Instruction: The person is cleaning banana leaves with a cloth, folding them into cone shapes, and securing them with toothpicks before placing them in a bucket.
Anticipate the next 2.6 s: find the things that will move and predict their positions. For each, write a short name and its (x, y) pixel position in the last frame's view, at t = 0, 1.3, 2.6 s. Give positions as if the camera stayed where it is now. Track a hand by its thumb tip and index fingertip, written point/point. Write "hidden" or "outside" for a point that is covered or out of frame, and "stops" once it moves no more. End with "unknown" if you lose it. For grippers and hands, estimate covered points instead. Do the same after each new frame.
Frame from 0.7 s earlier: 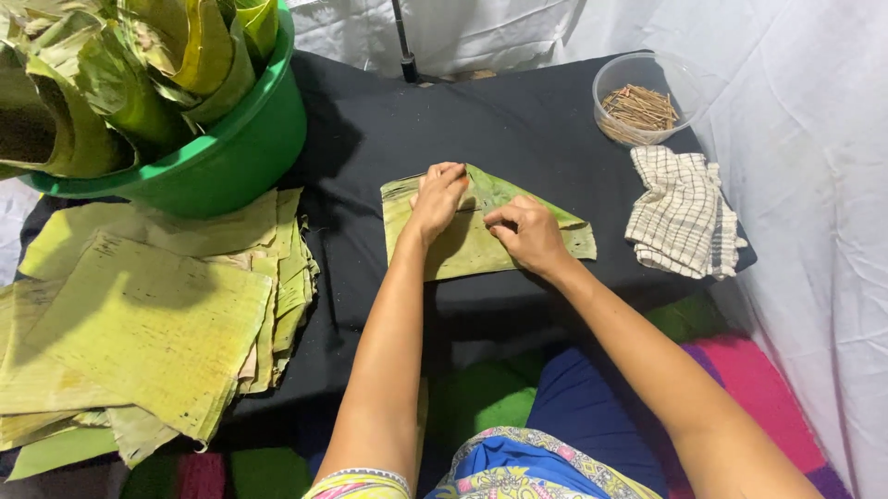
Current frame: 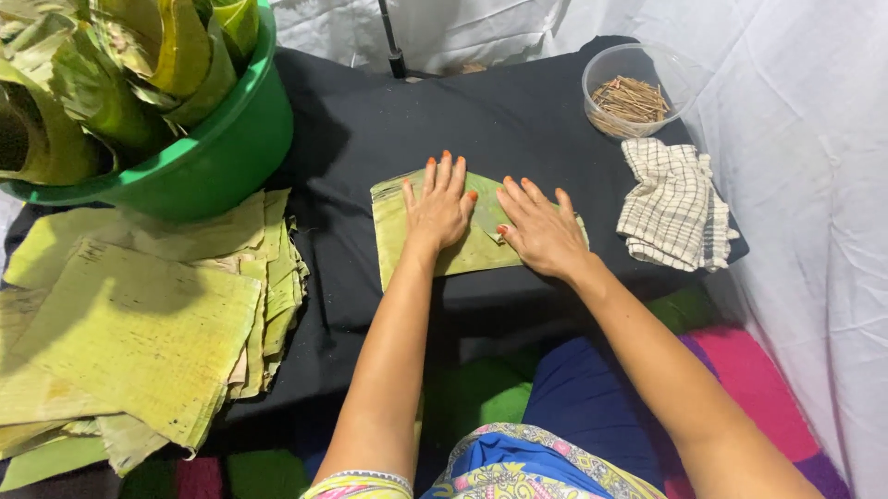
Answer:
folded banana leaf: (475, 226) (504, 218) (498, 240)
left hand: (471, 191)/(460, 162) (457, 222)/(448, 216) (429, 226)/(424, 207)
right hand: (503, 225)/(500, 192) (513, 184)/(582, 142) (552, 202)/(544, 158)

